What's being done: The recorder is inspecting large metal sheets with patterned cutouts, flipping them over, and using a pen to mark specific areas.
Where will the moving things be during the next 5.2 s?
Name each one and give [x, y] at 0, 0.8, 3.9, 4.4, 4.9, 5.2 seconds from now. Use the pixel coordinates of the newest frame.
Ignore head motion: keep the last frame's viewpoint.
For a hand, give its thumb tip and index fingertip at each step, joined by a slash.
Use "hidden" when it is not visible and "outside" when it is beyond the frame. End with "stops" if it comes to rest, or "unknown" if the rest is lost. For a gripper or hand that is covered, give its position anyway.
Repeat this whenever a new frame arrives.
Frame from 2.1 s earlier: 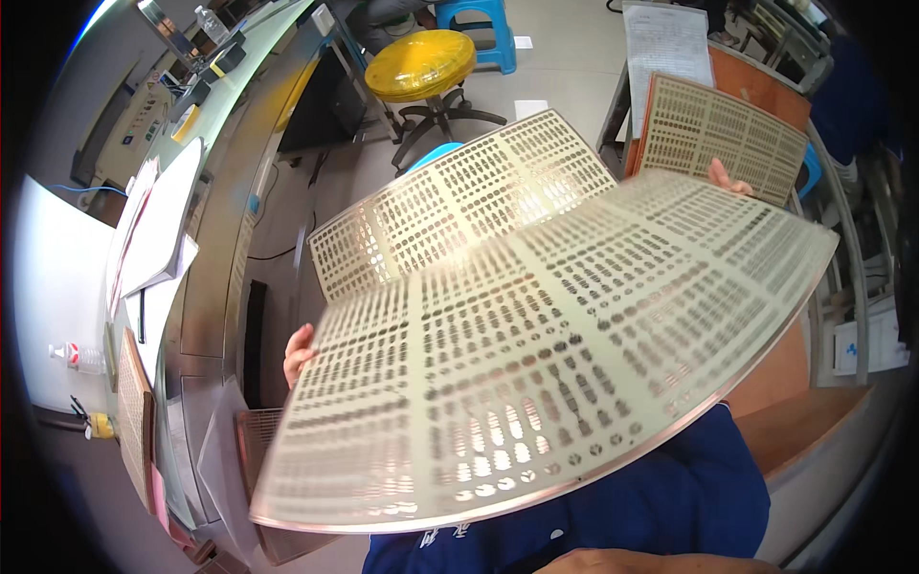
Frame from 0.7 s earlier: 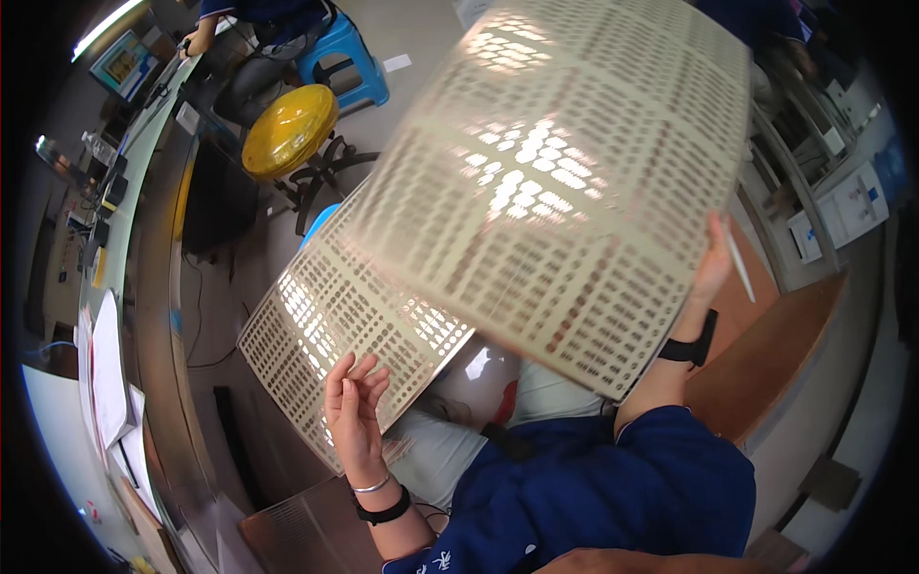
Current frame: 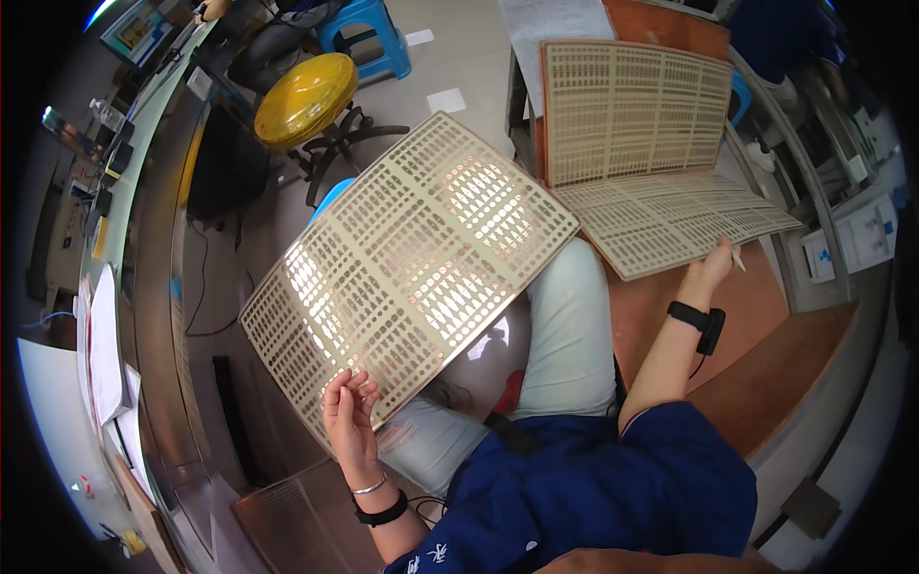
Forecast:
pale green copper-patterned sheet: [663, 218] [632, 104] stops
white pen: [737, 258] [557, 131] [824, 478] [747, 449] [723, 438] [592, 230]
right hand: [722, 236]/[731, 226] [534, 133]/[570, 96] unknown

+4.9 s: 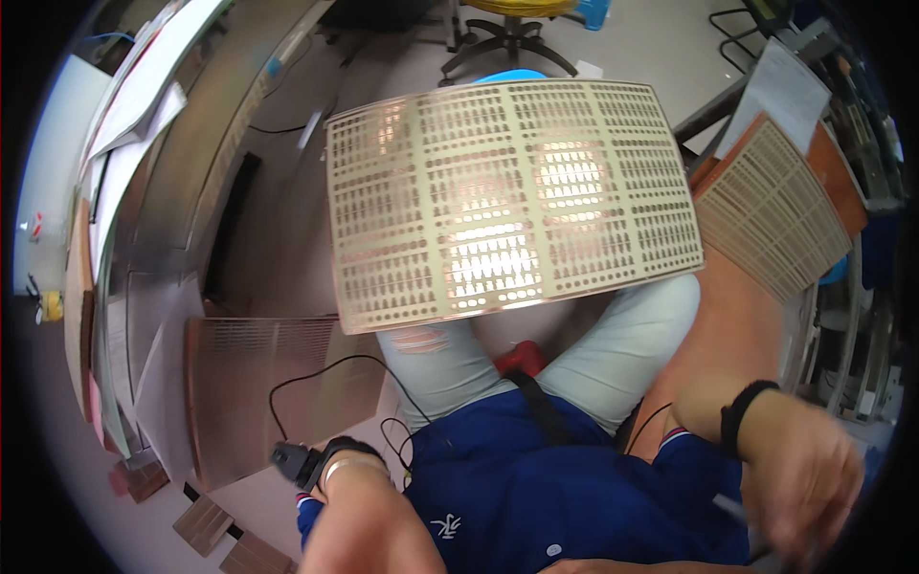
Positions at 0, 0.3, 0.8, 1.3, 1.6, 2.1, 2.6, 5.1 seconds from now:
pale green copper-patterned sheet: [518, 198] [518, 198] [531, 196] [531, 198] [530, 194] [523, 186] [532, 209] [525, 246]
white pen: [732, 509] [730, 288] [693, 264] [679, 272] [690, 271] [736, 274] [755, 323] [743, 322]
left hand: outside [331, 288]/[327, 265] [347, 271]/[343, 258] [339, 266]/[331, 260] [321, 253]/[328, 243] [301, 280]/[313, 268] [302, 285]/[315, 278] outside

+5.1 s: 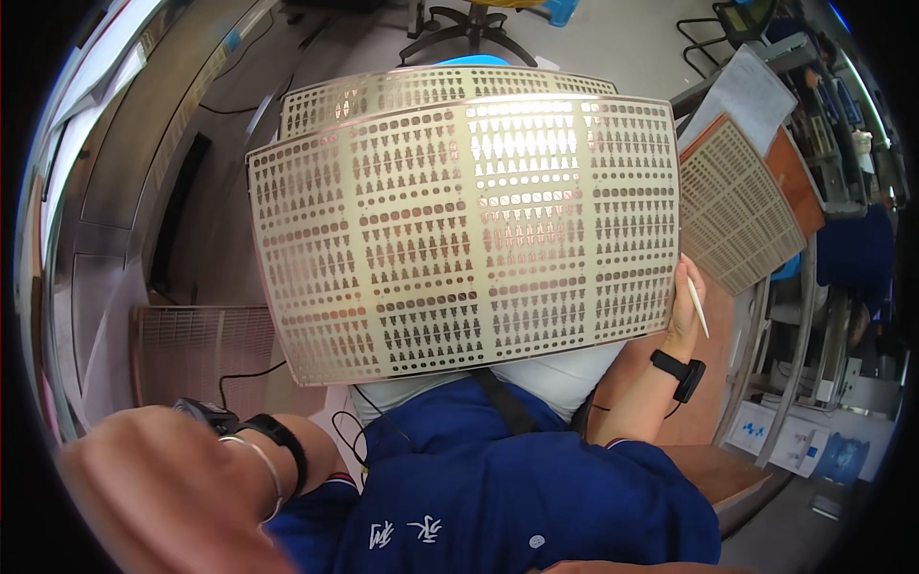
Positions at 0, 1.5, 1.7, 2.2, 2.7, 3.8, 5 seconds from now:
pale green copper-patterned sheet: [471, 237] [484, 215] [486, 209] [568, 268] [555, 250] [534, 267] [525, 257]
white pen: [698, 307] [691, 308] [691, 302] hidden hidden [688, 395] [688, 390]
right hand: [680, 261]/[669, 247] [678, 266]/[666, 254] [680, 265]/[669, 254] [726, 237]/[720, 217] [702, 268]/[695, 243] [699, 343]/[698, 319] [698, 341]/[699, 316]

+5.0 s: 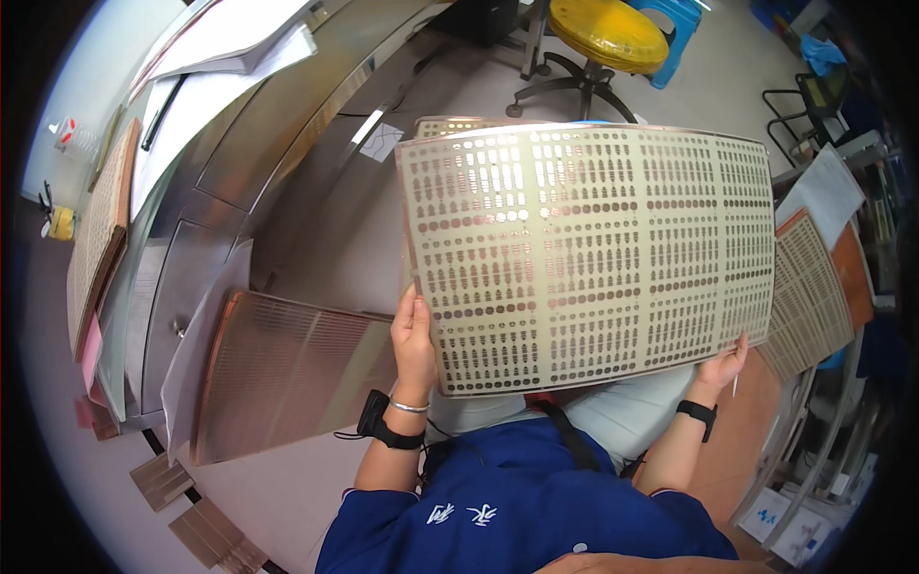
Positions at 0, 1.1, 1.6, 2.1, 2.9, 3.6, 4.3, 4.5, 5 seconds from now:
pale green copper-patterned sheet: [610, 255] [615, 262] [621, 255] [634, 259] [648, 235] [638, 232] [684, 260] [699, 339] [672, 298]
white pen: [737, 380] [733, 384] [730, 386] [730, 374] [732, 375] [732, 370] [797, 329] [835, 299] [818, 325]
left hand: [421, 299]/[427, 276] [414, 292]/[422, 273] [411, 290]/[416, 270] [401, 284]/[408, 271] [386, 288]/[397, 271] [391, 287]/[403, 276] [385, 267]/[395, 254] [421, 294]/[422, 285] [512, 288]/[501, 250]
right hand: [742, 335]/[740, 314] [740, 337]/[739, 311] [738, 336]/[736, 312] [731, 337]/[730, 312] [733, 342]/[729, 315] [734, 333]/[733, 310] [797, 297]/[794, 290] [835, 326]/[837, 298] [794, 305]/[787, 284]

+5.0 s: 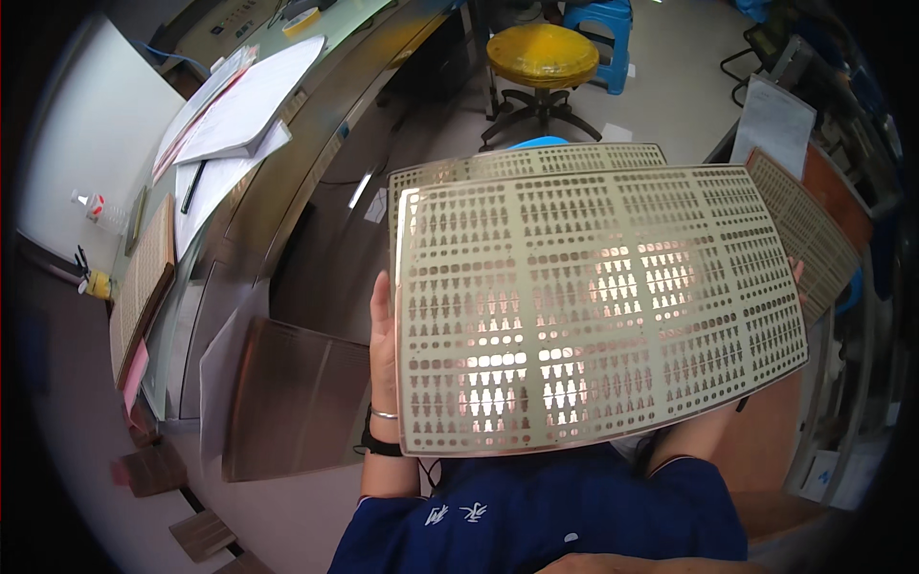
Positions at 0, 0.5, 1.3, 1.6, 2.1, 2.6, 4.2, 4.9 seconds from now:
pale green copper-patterned sheet: [596, 301] [605, 299] [590, 193] [583, 220] [567, 274] [568, 270] [562, 239] [584, 182]
white pen: [818, 290] [802, 328] [732, 339] [747, 346] [715, 328] [722, 329] [732, 325] [708, 308]
left hand: [405, 312]/[400, 280] [388, 298]/[411, 274] [559, 290]/[563, 251] [530, 281]/[523, 244] [471, 291]/[480, 274] [471, 301]/[480, 286] [443, 294]/[436, 265] [406, 310]/[437, 277]
right hand: [789, 276]/[773, 254] [798, 288]/[776, 265] [721, 304]/[720, 274] [754, 305]/[733, 275] [696, 293]/[691, 275] [699, 292]/[693, 278] [707, 288]/[693, 272] [699, 266]/[690, 244]

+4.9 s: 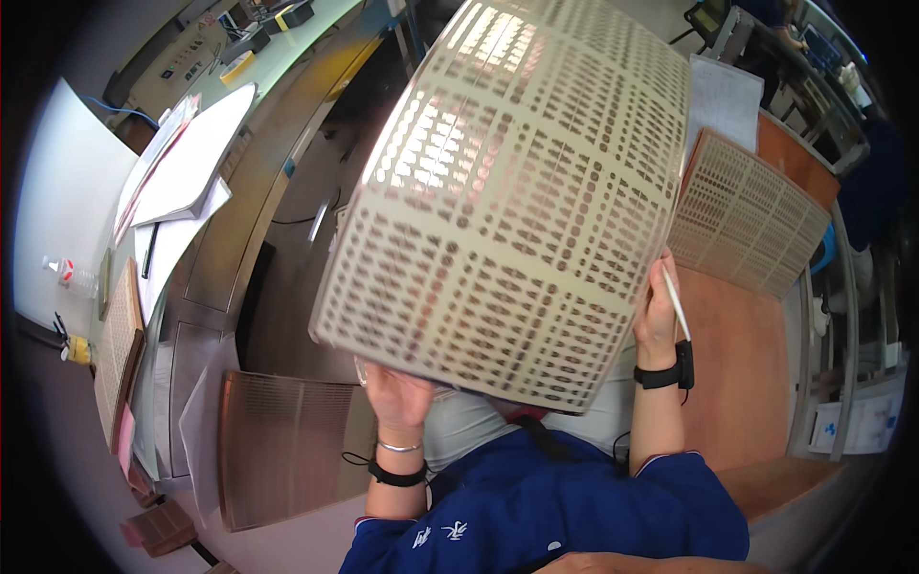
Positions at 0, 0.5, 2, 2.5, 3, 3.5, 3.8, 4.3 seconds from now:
pale green copper-patterned sheet: [524, 194] [520, 210] [511, 281] [517, 276] [522, 269] [505, 258] [527, 247] [537, 248]
white pen: [675, 301] [708, 298] [743, 319] [741, 311] [736, 314] [739, 304] [744, 299] [747, 296]
left hand: [361, 350]/[389, 312] [410, 363]/[409, 331] [322, 357]/[353, 335] [328, 358]/[359, 331] [332, 358]/[345, 339] [317, 355]/[330, 349] [314, 359]/[328, 356] [308, 359]/[321, 357]
right hand: [660, 260]/[647, 239] [702, 269]/[687, 239] [729, 283]/[727, 268] [730, 288]/[729, 272] [724, 290]/[720, 277] [713, 270]/[702, 259] [717, 270]/[702, 257] [720, 261]/[698, 251]

